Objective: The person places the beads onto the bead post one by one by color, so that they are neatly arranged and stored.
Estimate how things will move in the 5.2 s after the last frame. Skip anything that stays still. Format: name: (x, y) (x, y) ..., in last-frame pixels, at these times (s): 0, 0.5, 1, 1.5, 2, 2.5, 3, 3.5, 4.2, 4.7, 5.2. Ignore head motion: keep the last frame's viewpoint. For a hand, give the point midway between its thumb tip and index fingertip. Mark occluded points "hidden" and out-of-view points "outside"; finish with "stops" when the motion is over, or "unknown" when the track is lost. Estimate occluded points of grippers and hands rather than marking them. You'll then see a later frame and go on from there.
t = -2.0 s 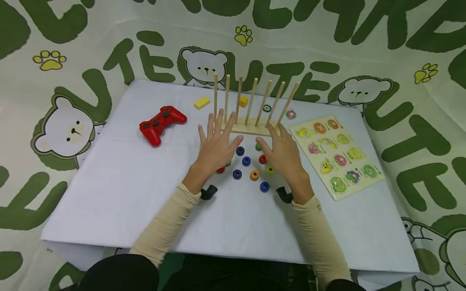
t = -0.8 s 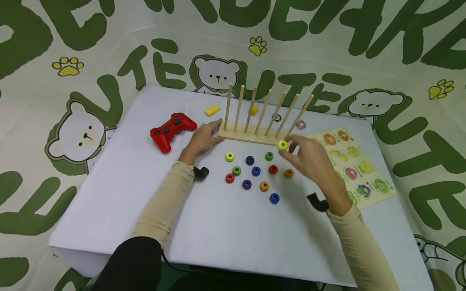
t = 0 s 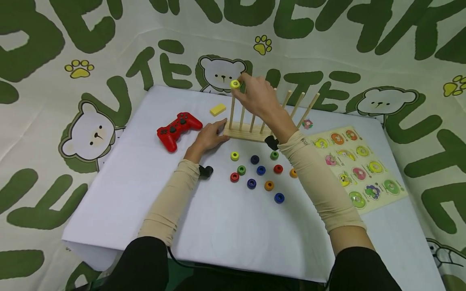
yellow bead: (235, 84) (230, 127) stops
yellow bead: (234, 155) (234, 155) (233, 155) (233, 152) (237, 84) (236, 81) (230, 123) stops
red bead: (234, 177) (234, 177) (234, 177) (234, 177) (234, 177) (234, 177) (234, 177) (234, 177) (234, 177) (234, 176) (239, 140)
right hand: (231, 83) (230, 139) (228, 156) (228, 152) (230, 83) (229, 79) (229, 83) (246, 138) (236, 170) (231, 175) (234, 142)

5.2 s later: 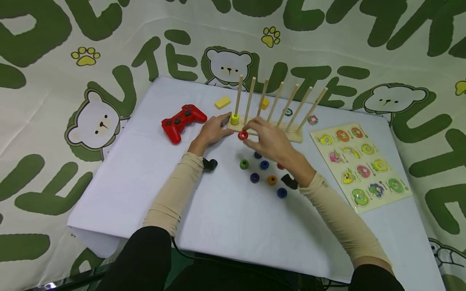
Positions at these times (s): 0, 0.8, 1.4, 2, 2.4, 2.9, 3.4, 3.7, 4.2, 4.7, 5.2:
red bead: (243, 135) (255, 77) (245, 123) stops
red bead: (280, 166) (280, 166) (280, 166) (284, 163) (279, 138) (254, 78) (253, 81) (246, 118) stops
dark purple bead: (258, 155) (258, 155) (258, 155) (258, 155) (258, 155) (258, 155) (258, 155) (258, 155) (259, 152) (260, 146) (272, 80)
right hand: (239, 136) (251, 76) (268, 101) (280, 164) (274, 138) (250, 77) (249, 79) (253, 94) (255, 153) (255, 145) (269, 78)

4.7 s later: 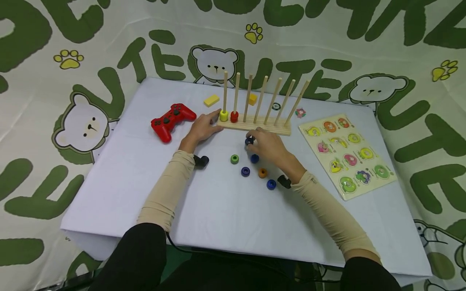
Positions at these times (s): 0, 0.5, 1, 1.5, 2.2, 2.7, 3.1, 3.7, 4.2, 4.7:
dark purple bead: (249, 141) (255, 75) (251, 72) (244, 120) stops
dark purple bead: (245, 171) (245, 171) (245, 171) (245, 171) (245, 171) (249, 144) (255, 83) (251, 74) (245, 116) (245, 116)
right hand: (243, 140) (251, 74) (246, 70) (249, 73) (240, 173) (244, 146) (251, 82) (247, 72) (244, 80) (229, 157)

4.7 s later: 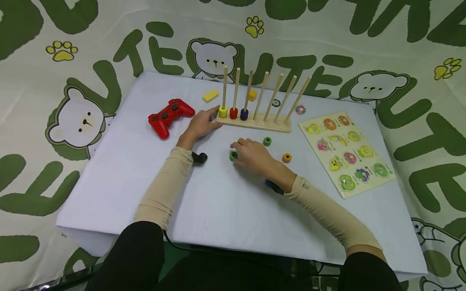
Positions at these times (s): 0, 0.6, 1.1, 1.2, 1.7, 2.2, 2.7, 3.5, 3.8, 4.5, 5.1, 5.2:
green bead: (234, 155) (244, 121) (266, 74) (267, 73) (266, 76) (255, 118) stops
green bead: (267, 141) (267, 141) (267, 141) (267, 141) (267, 141) (267, 141) (267, 142) (269, 74) (268, 72) (256, 114) stops
right hand: (228, 154) (239, 121) (263, 70) (263, 69) (263, 72) (266, 109) (263, 142) (267, 70) (265, 69) (267, 83) (256, 169) (256, 170)

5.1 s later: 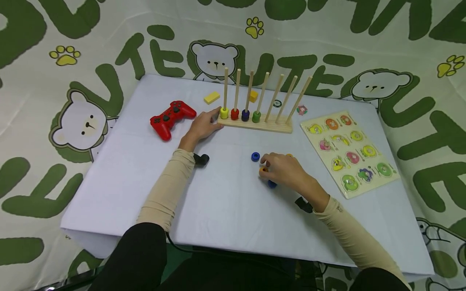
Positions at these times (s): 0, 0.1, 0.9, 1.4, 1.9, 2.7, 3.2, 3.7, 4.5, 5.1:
orange bead: (263, 171) (263, 170) (283, 75) (283, 73) (266, 121) stops
orange bead: (289, 155) (289, 155) (289, 155) (289, 155) (289, 155) (286, 155) (288, 86) (283, 73) (267, 116) (267, 116)
right hand: (258, 169) (257, 171) (279, 71) (279, 69) (285, 90) (282, 154) (283, 85) (278, 69) (252, 139) (252, 151)

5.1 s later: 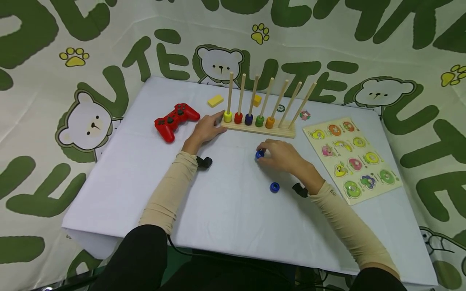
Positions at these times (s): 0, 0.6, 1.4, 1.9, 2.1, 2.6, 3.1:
blue bead: (260, 154) (302, 83) (283, 125) stops
blue bead: (275, 188) (275, 188) (275, 188) (275, 188) (275, 187) (279, 152) (299, 85)
right hand: (255, 154) (298, 80) (297, 81) (276, 160) (271, 184) (271, 154) (295, 84)

